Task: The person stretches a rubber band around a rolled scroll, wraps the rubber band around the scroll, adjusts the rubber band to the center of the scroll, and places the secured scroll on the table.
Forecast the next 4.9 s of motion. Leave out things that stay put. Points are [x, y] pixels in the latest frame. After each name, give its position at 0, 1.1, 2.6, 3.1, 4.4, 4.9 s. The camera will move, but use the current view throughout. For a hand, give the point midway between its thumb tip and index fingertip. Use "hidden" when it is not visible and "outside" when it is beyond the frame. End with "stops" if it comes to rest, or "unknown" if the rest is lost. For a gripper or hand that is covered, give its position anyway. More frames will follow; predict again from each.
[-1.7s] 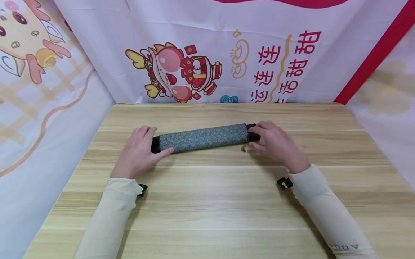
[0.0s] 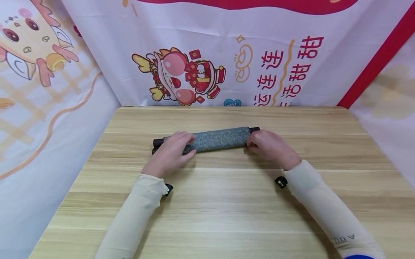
thin tan rubber band: [245, 150] [233, 148] [226, 150] [228, 151] [223, 144] [224, 150]
left hand: [193, 146] [219, 150] [219, 151] [221, 153] [209, 145] [217, 150]
right hand: [245, 149] [232, 147] [228, 152] [229, 151] [233, 147] [227, 152]

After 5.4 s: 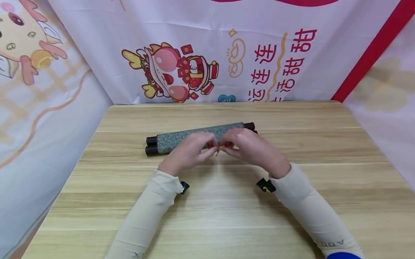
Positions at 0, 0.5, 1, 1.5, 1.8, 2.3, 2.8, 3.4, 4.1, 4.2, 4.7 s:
thin tan rubber band: [218, 150] [218, 152] [217, 138] [218, 137] [213, 148] [213, 153] [216, 157] [217, 158] [214, 149] [214, 147] [219, 154]
left hand: [214, 149] [215, 151] [197, 141] [195, 140] [200, 144] [207, 148] [210, 150] [210, 151] [197, 146] [195, 145] [203, 152]
right hand: [218, 149] [216, 151] [232, 140] [235, 138] [230, 141] [221, 150] [215, 156] [217, 155] [226, 155] [229, 154] [228, 151]

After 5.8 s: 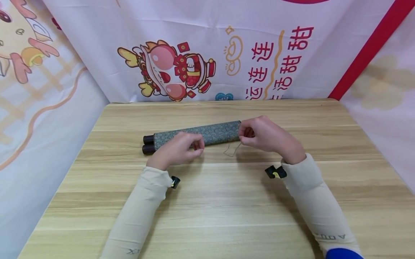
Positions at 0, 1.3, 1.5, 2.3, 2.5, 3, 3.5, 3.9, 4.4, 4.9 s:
green patterned rolled scroll: [198, 136] [198, 136] [198, 136] [198, 137] [198, 137] [196, 136] [192, 138] [186, 146] [185, 150] [186, 151]
thin tan rubber band: [233, 148] [255, 136] [254, 137] [255, 135] [255, 135] [255, 135] [257, 133] [255, 135] [253, 136] [250, 137]
left hand: [200, 151] [209, 137] [213, 133] [229, 131] [231, 131] [230, 130] [226, 129] [223, 137] [222, 145] [224, 149]
right hand: [238, 139] [253, 130] [252, 131] [253, 131] [253, 131] [253, 131] [255, 129] [254, 130] [251, 131] [247, 133]

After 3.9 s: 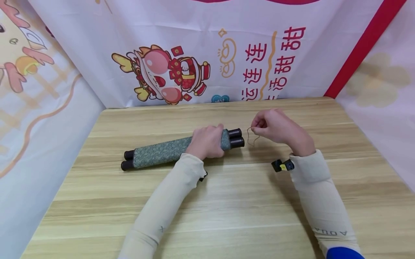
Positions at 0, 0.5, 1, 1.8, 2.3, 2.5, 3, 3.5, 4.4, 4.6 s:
green patterned rolled scroll: [182, 149] [180, 153] [182, 154] [180, 156] [174, 155] [172, 155] [172, 156] [178, 159] [188, 162] [188, 162]
thin tan rubber band: [251, 136] [249, 137] [245, 138] [240, 139] [234, 136] [234, 137] [229, 136] [233, 137] [235, 139] [234, 141]
left hand: [220, 139] [219, 147] [220, 151] [219, 148] [213, 141] [211, 140] [211, 142] [218, 145] [228, 155] [228, 156]
right hand: [250, 131] [246, 133] [243, 134] [238, 137] [236, 138] [234, 140] [231, 143] [233, 138] [235, 138] [231, 140]

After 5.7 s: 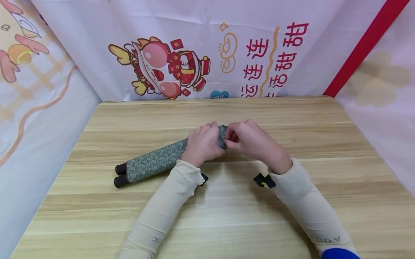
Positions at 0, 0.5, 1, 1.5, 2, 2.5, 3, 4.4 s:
green patterned rolled scroll: [178, 154] [180, 155] [170, 153] [162, 151] [159, 149] [148, 152] [156, 154] [177, 149]
thin tan rubber band: [222, 137] [222, 135] [214, 134] [208, 131] [208, 131] [204, 128] [207, 132] [226, 135]
left hand: [217, 141] [220, 144] [210, 135] [201, 129] [196, 125] [186, 120] [196, 125] [214, 124]
right hand: [222, 143] [220, 135] [216, 142] [212, 145] [211, 146] [215, 145] [214, 153] [225, 125]

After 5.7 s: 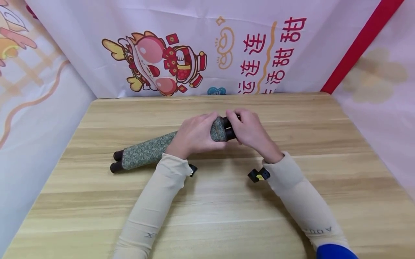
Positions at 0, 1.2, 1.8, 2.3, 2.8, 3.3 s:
green patterned rolled scroll: [176, 145] [182, 141] [182, 141] [184, 138] [187, 136] [187, 135]
left hand: [219, 133] [222, 130] [223, 130] [226, 126] [219, 128] [217, 128]
right hand: [224, 118] [232, 112] [233, 111] [234, 111] [237, 110] [238, 108]

